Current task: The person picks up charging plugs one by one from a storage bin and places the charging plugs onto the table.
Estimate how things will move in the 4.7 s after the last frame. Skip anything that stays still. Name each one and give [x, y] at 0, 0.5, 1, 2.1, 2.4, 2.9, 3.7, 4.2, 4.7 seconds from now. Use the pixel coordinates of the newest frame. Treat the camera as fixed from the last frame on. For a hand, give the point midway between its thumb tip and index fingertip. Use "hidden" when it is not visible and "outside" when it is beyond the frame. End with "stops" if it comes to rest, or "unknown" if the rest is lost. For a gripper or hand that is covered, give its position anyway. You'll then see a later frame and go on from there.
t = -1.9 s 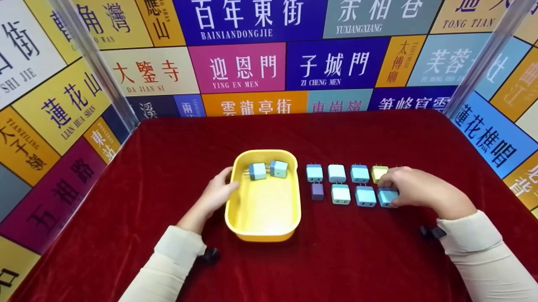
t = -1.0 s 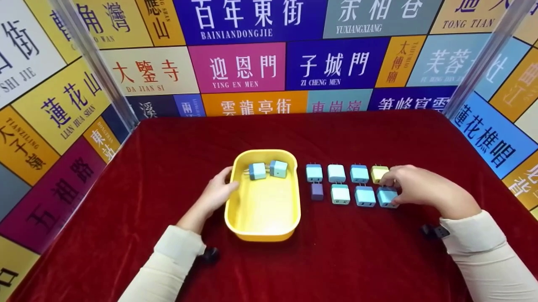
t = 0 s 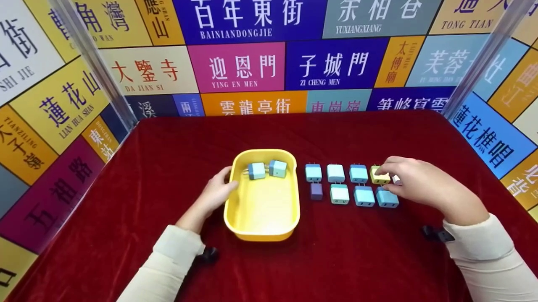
blue and teal charging plug: [277, 169] [277, 169] [277, 169] [277, 169] [277, 169] hidden hidden [267, 186] [266, 188]
right hand: [385, 180] [377, 184] [366, 185] [303, 164] [288, 160] [274, 160] [278, 166] [271, 176] [272, 176]

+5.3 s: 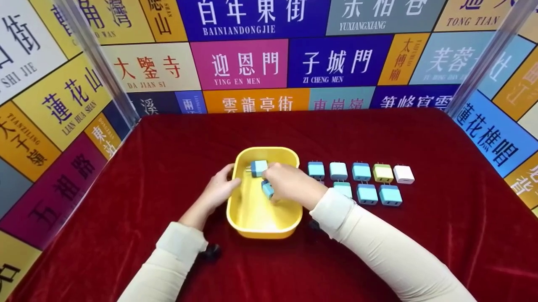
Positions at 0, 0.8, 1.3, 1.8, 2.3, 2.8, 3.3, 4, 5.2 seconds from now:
blue and teal charging plug: [268, 189] [267, 191] [268, 193] [268, 195] [268, 196] [277, 189] [296, 183] [330, 184] [388, 188]
right hand: [273, 187] [272, 186] [273, 187] [274, 191] [276, 193] [278, 186] [296, 181] [331, 179] [388, 185]

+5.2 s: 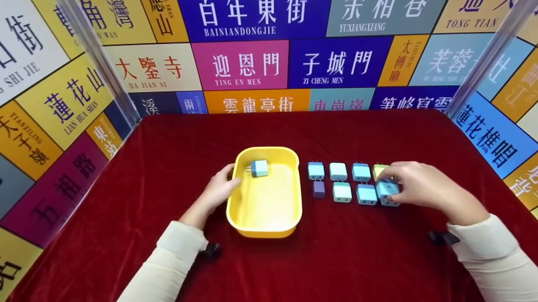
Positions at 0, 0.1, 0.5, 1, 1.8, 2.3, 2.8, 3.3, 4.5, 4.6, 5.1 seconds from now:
blue and teal charging plug: [388, 189] [394, 189] [413, 189] [414, 194] [412, 196] stops
right hand: [388, 186] [394, 185] [411, 185] [412, 189] [410, 193] [411, 194] [412, 191] [413, 188] [345, 170] [335, 168] [289, 167]

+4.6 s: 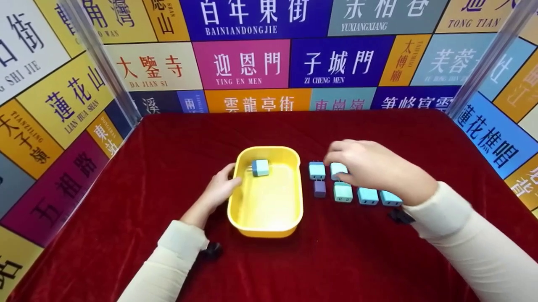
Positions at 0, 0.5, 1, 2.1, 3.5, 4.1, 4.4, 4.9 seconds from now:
blue and mint charging plug: [260, 168] [260, 168] [260, 168] [261, 174] [272, 194] [272, 197] [273, 199] [272, 206]
right hand: [336, 167] [291, 167] [273, 171] [265, 171] [277, 186] [277, 189] [278, 190] [279, 201]

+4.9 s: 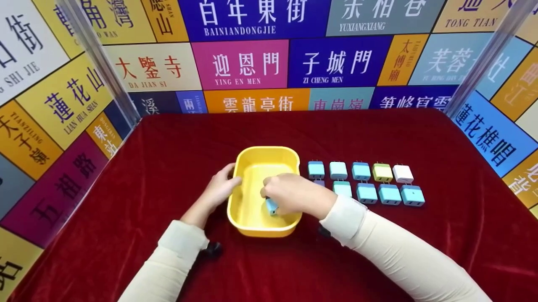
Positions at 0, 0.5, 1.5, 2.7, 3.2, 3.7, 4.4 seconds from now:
blue and mint charging plug: [272, 206] [271, 197] [307, 186] [322, 205] [322, 209] stops
right hand: [278, 200] [276, 194] [308, 182] [324, 200] [323, 205] stops

